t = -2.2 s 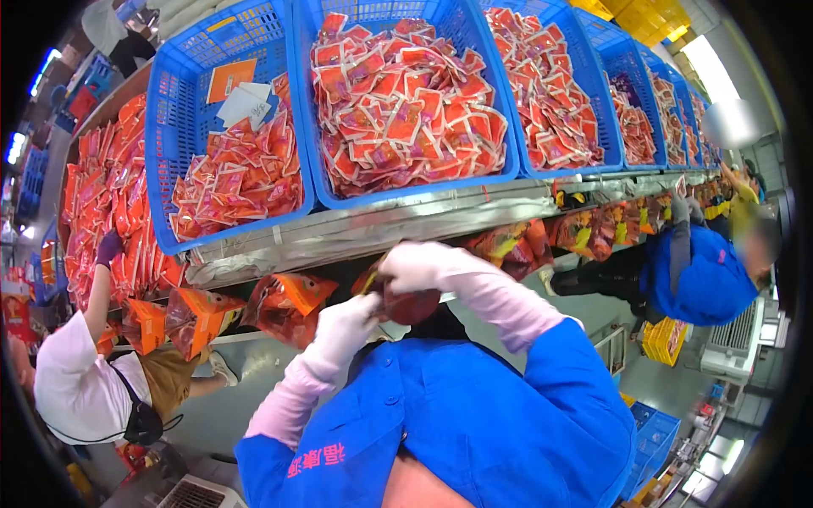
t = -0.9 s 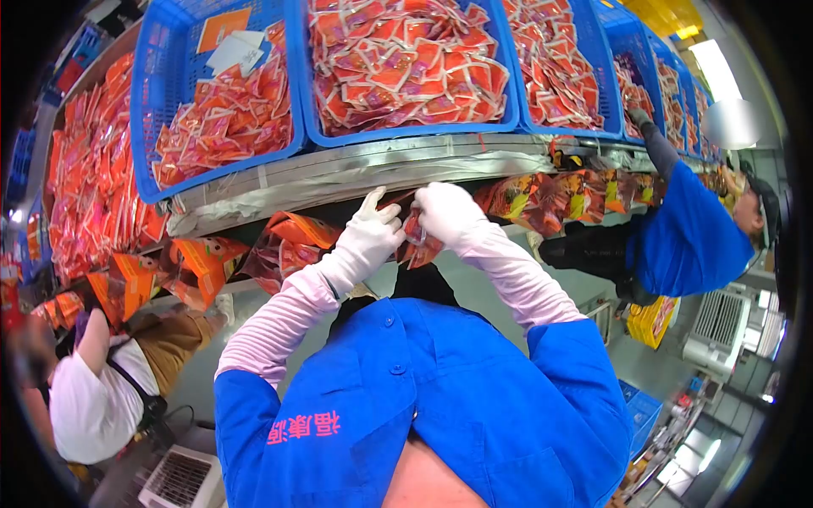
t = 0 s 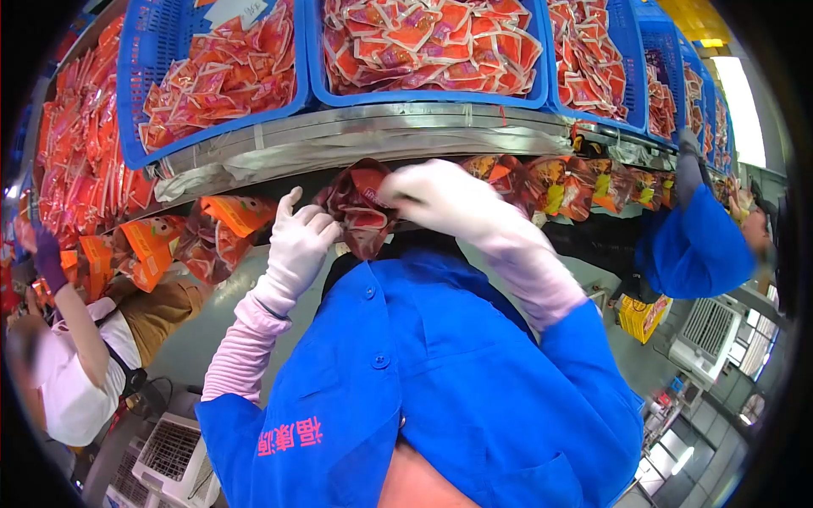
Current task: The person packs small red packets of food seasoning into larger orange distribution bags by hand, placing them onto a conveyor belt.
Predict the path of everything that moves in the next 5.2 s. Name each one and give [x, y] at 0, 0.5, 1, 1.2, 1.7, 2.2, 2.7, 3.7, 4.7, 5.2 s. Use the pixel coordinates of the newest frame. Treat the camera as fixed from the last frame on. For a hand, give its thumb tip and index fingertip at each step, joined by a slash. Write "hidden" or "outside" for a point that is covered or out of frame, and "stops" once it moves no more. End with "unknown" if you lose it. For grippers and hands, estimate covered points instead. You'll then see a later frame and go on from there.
orange distribution bag: [360, 206] [325, 219] [296, 214] [267, 209] [267, 209] [267, 209] [267, 209] [267, 209] hidden hidden
orange distribution bag: [495, 178] [495, 178] [495, 178] [495, 178] [495, 178] [304, 199] [78, 283] [78, 283] [78, 283] hidden
orange distribution bag: hidden hidden hidden [435, 157] [435, 157] [435, 157] [435, 157] [274, 211] [194, 233] hidden
orange distribution bag: hidden hidden hidden hidden hidden [458, 173] [458, 173] [458, 173] [458, 173] [242, 223]
left hand: [330, 234]/[333, 230] [305, 247]/[308, 244] [279, 259]/[276, 255] [243, 130]/[234, 125] [279, 190]/[272, 179] [297, 255]/[296, 254] [228, 108]/[224, 110] [267, 265]/[266, 259] [247, 227]/[248, 214] [234, 246]/[224, 240]
right hand: [395, 202]/[383, 196] [420, 235]/[416, 230] [287, 230]/[291, 227] [360, 63]/[362, 56] [413, 49]/[403, 43] [319, 232]/[327, 234] [367, 29]/[371, 10] [269, 230]/[270, 223] [272, 172]/[243, 156] [255, 219]/[254, 210]

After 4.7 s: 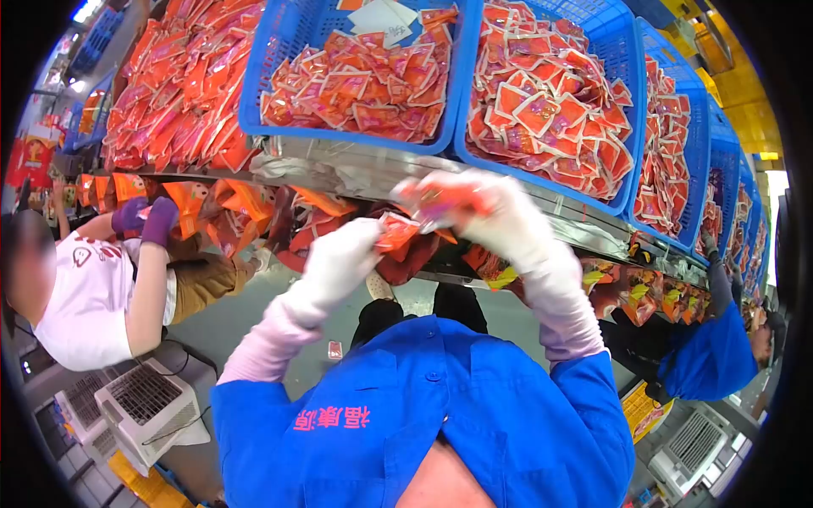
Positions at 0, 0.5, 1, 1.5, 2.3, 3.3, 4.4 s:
orange distribution bag: [406, 254] [352, 232] [334, 225] [334, 225] hidden hidden hidden
orange distribution bag: hidden hidden [454, 259] [419, 252] [240, 214] hidden hidden
orange distribution bag: hidden hidden [522, 273] [522, 273] [354, 229] [315, 225] hidden
left hand: [373, 242]/[378, 232] [344, 251]/[333, 241] [369, 120]/[368, 117] [417, 283]/[413, 262] [342, 264]/[346, 260] [335, 184]/[354, 173] [341, 112]/[334, 106]
right hand: [442, 214]/[424, 191] [377, 236]/[375, 228] [515, 130]/[515, 131] [481, 208]/[481, 195] [371, 244]/[378, 247] [518, 130]/[522, 118] [497, 126]/[500, 119]

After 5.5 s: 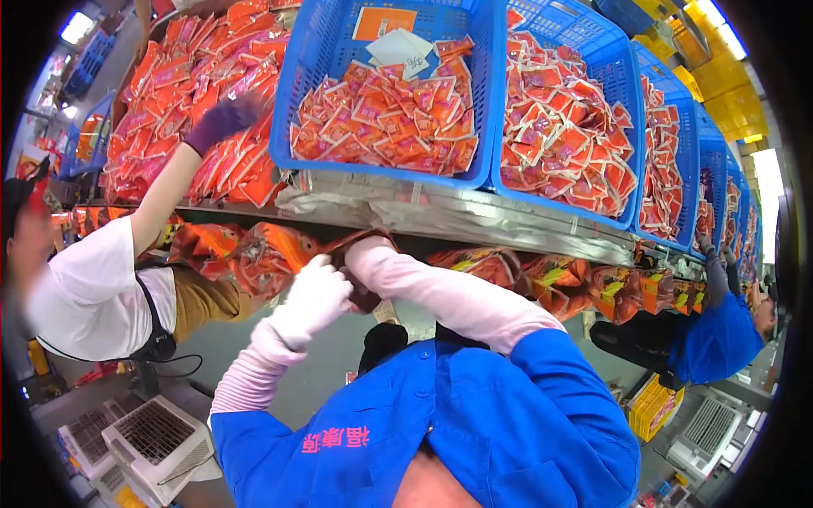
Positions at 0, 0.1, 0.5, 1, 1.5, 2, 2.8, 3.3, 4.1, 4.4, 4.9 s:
red seasoning packet: hidden hidden hidden hidden hidden [489, 231] [458, 277] hidden hidden hidden hidden
orange distribution bag: [360, 267] [350, 276] [331, 267] [307, 255] hidden hidden hidden hidden hidden hidden hidden
orange distribution bag: [476, 269] [476, 269] [441, 267] [413, 264] [400, 256] hidden hidden hidden hidden hidden hidden
orange distribution bag: hidden hidden hidden hidden [555, 272] [555, 272] [372, 263] [348, 257] [348, 257] hidden hidden
orange distribution bag: hidden hidden hidden hidden hidden hidden hidden [435, 259] [364, 261] [387, 248] hidden
orange distribution bag: hidden hidden hidden hidden hidden hidden hidden [532, 272] [532, 272] [532, 272] [414, 262]
left hand: [346, 299]/[339, 295] [354, 266]/[344, 260] [396, 142]/[397, 139] [413, 302]/[419, 291] [423, 212]/[409, 210] [428, 187]/[440, 175] [380, 281]/[376, 277] [343, 136]/[345, 130] [385, 281]/[379, 277] [415, 179]/[402, 174] [424, 201]/[430, 194]
right hand: [361, 290]/[359, 284] [367, 281]/[364, 275] [458, 285]/[455, 279] [437, 304]/[441, 296] [505, 155]/[510, 146] [510, 224]/[507, 220] [465, 253]/[449, 240] [425, 288]/[423, 280] [452, 263]/[448, 262] [501, 176]/[496, 165] [419, 287]/[422, 277]

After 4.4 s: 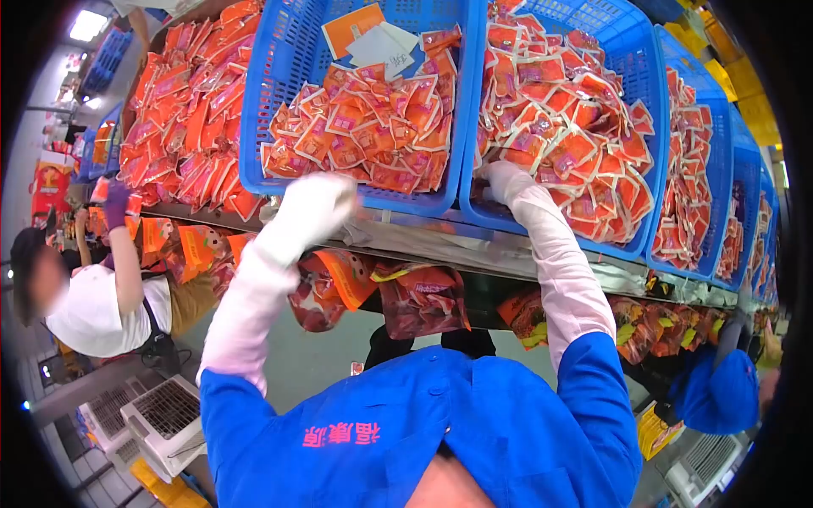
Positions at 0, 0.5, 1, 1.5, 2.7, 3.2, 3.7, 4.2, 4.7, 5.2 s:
orange distribution bag: [422, 298] [374, 291] [354, 273] [341, 282] hidden hidden hidden hidden hidden hidden
orange distribution bag: hidden hidden hidden hidden [468, 315] [468, 315] [400, 297] [312, 292] stops
orange distribution bag: hidden hidden hidden hidden hidden [497, 333] [497, 333] [497, 333] [402, 303] [365, 311]
left hand: [361, 212]/[351, 205] [355, 246]/[363, 237] [369, 301]/[364, 295] [378, 147]/[377, 144] [370, 118]/[361, 99] [418, 316]/[437, 312] [376, 339]/[375, 333] [349, 133]/[344, 126] [376, 332]/[375, 318] [360, 163]/[353, 160]
right hand: [486, 192]/[483, 177] [369, 320]/[377, 308] [419, 256]/[419, 251] [506, 187]/[519, 171] [492, 190]/[496, 173] [537, 260]/[538, 252] [400, 303]/[399, 300] [491, 197]/[491, 188] [401, 334]/[405, 330] [473, 192]/[474, 189]

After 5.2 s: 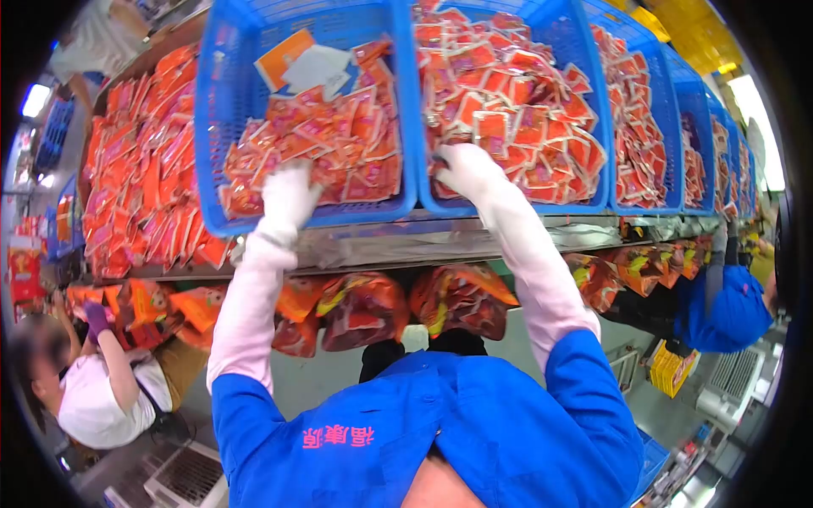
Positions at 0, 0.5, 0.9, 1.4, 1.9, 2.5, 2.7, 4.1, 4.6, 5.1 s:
red seasoning packet: hidden [471, 174] [387, 321] hidden hidden hidden hidden hidden hidden hidden
red seasoning packet: hidden hidden hidden hidden [459, 153] [412, 303] hidden hidden hidden hidden
orange distribution bag: [460, 301] [460, 301] [374, 325] [340, 311] [340, 311] [340, 311] [340, 311] hidden hidden hidden
orange distribution bag: hidden hidden [490, 316] [490, 316] [490, 316] [430, 308] [421, 297] [303, 337] hidden hidden
orange distribution bag: hidden hidden hidden hidden hidden hidden hidden [430, 344] [363, 305] [318, 309]
left hand: [318, 185]/[310, 183] [280, 224]/[281, 200] [386, 335]/[381, 317] [333, 273]/[327, 264] [336, 187]/[343, 170] [398, 338]/[399, 321] [391, 340]/[388, 335] [408, 337]/[419, 330] [357, 334]/[356, 332] [353, 178]/[357, 175]
right hand: [432, 187]/[432, 184] [491, 191]/[482, 172] [405, 346]/[397, 332] [441, 202]/[437, 180] [464, 170]/[467, 151] [423, 316]/[423, 307] [396, 306]/[398, 302] [492, 349]/[484, 322] [390, 316]/[389, 313] [488, 164]/[490, 159]

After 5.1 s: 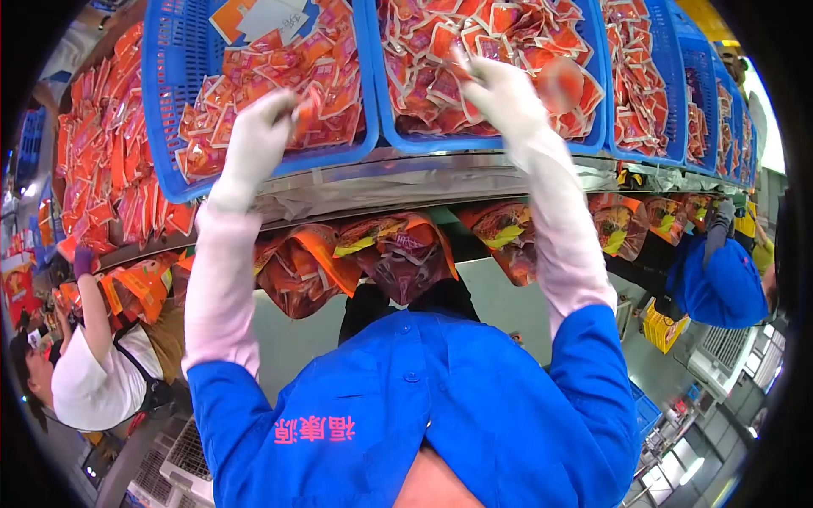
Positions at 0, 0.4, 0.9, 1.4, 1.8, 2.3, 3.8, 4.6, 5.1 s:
red seasoning packet: hidden hidden hidden [482, 141] [484, 286] hidden hidden hidden hidden
small red seasoning packet: hidden hidden hidden [309, 182] [379, 309] hidden hidden hidden hidden
orange distribution bag: [404, 254] [348, 257] [333, 276] [333, 276] [333, 276] hidden hidden hidden hidden
orange distribution bag: [504, 237] [504, 237] [504, 237] [504, 237] [504, 237] [332, 260] hidden hidden hidden
orange distribution bag: hidden hidden hidden hidden hidden hidden [346, 283] [253, 317] [253, 317]
left hand: [302, 119]/[307, 115] [340, 309]/[336, 295] [309, 127]/[298, 118] [300, 172]/[308, 157] [357, 310]/[368, 301] [330, 304]/[322, 301] [325, 288]/[326, 282] [297, 175]/[287, 154] [360, 252]/[362, 247]
right hand: [462, 91]/[465, 86] [357, 291]/[364, 289] [452, 96]/[451, 93] [493, 146]/[487, 113] [485, 293]/[481, 258] [342, 279]/[346, 276] [365, 252]/[369, 241] [414, 127]/[408, 108] [459, 159]/[450, 143]

